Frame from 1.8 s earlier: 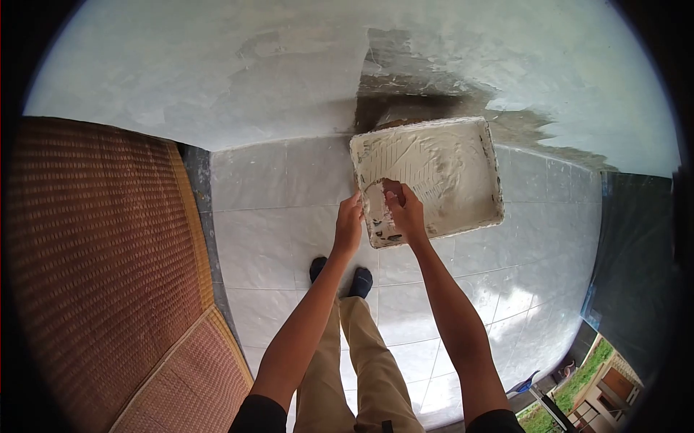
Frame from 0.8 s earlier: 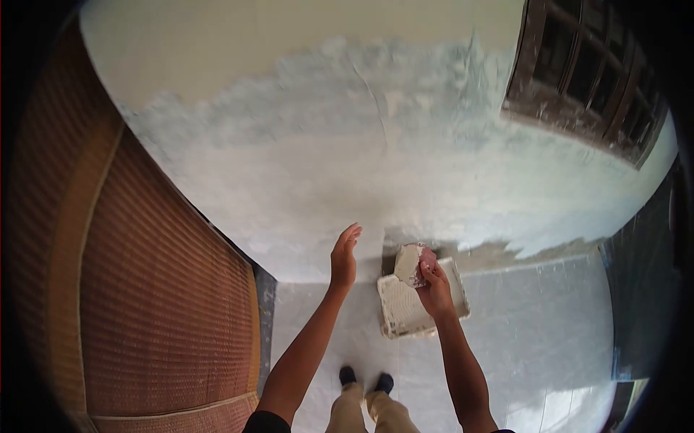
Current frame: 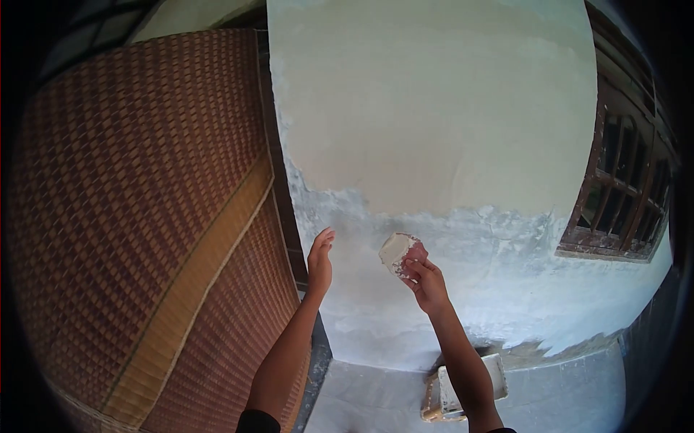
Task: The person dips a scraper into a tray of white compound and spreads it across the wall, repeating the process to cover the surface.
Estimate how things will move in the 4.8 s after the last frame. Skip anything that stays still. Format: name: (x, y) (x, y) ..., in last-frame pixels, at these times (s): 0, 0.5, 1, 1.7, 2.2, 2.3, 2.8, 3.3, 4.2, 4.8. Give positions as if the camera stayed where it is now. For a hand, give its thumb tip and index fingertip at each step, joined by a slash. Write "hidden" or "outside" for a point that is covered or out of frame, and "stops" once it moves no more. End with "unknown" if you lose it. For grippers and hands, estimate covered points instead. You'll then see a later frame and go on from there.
small red plastic scraper: (401, 254) (354, 201) (338, 198) (348, 204) (350, 215) (351, 223) (345, 221) (348, 195) (352, 193) (392, 198)
left hand: (326, 241)/(332, 229) (310, 217)/(312, 204) (312, 209)/(310, 194) (315, 207)/(314, 194) (317, 209)/(315, 195) (317, 209)/(315, 195) (320, 214)/(311, 196) (325, 213)/(315, 196) unknown
right hand: (410, 262)/(407, 256) (359, 213)/(358, 204) (343, 214)/(337, 198) (352, 220)/(346, 203) (355, 226)/(348, 213) (358, 233)/(350, 220) (351, 229)/(349, 220) (351, 195)/(358, 195) (358, 190)/(370, 191) (390, 197)/(395, 197)

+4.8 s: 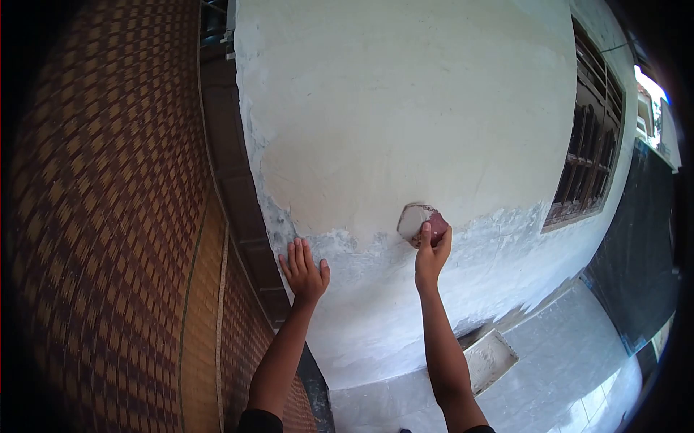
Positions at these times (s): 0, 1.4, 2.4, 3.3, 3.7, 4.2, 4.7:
small red plastic scraper: (421, 225) (433, 235) (405, 216) (396, 216) (375, 221) (397, 217) (449, 226)
right hand: (420, 224)/(421, 222) (431, 234)/(431, 232) (411, 218)/(414, 214) (415, 213)/(416, 211) (393, 216)/(398, 214) (406, 217)/(409, 214) (448, 224)/(447, 222)

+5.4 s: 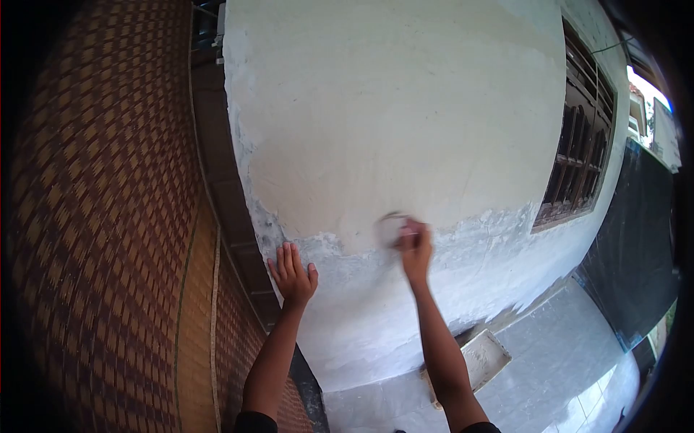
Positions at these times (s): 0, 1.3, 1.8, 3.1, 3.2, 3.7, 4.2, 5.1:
small red plastic scraper: (399, 232) (387, 217) (433, 228) (516, 323) (515, 334) (498, 367) (476, 376) (467, 387)
right hand: (406, 233)/(408, 229) (397, 217)/(401, 215) (435, 225)/(435, 223) (522, 320)/(519, 319) (521, 331)/(519, 329) (503, 364)/(503, 362) (478, 374)/(478, 371) (469, 384)/(464, 385)

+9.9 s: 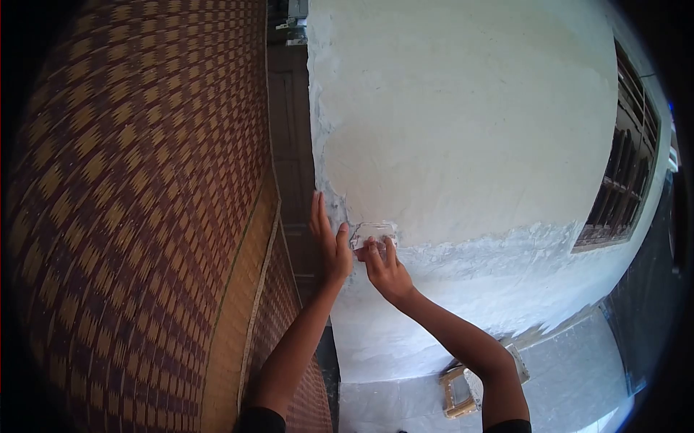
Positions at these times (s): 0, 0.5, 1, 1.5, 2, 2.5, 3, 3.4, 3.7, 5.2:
small red plastic scraper: (373, 241) (377, 253) (385, 269) (379, 242) (390, 239) (373, 234) (394, 238) (377, 232) (402, 236) (405, 238)
right hand: (373, 258)/(374, 240) (375, 266)/(374, 253) (392, 283)/(386, 269) (382, 245)/(388, 239) (396, 238)/(401, 236) (383, 236)/(388, 232) (398, 239)/(403, 239) (382, 234)/(388, 232) (410, 237)/(412, 235) (410, 238)/(414, 237)

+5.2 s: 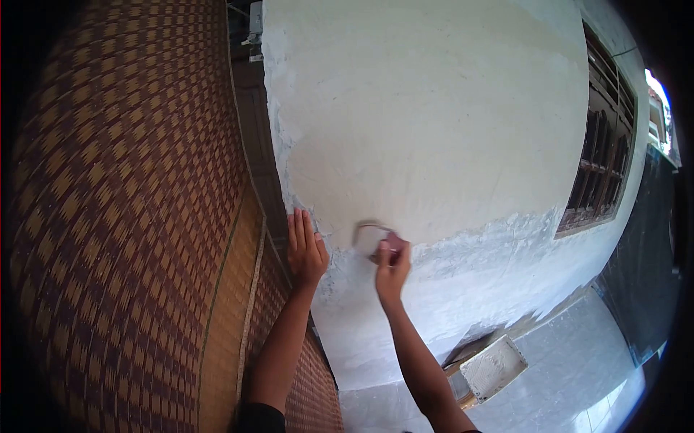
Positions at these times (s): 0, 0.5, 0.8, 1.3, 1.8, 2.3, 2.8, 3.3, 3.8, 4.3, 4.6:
small red plastic scraper: (381, 244) (383, 241) (375, 244) (412, 242) (391, 242) (357, 238) (383, 227) (421, 236) (389, 246) (369, 252) (405, 244)
right hand: (385, 243)/(390, 242) (387, 244)/(393, 240) (386, 243)/(390, 241) (411, 240)/(413, 240) (395, 241)/(398, 241) (366, 239)/(373, 236) (389, 228)/(394, 226) (422, 236)/(423, 237) (394, 247)/(398, 246) (384, 252)/(389, 248) (410, 245)/(413, 244)

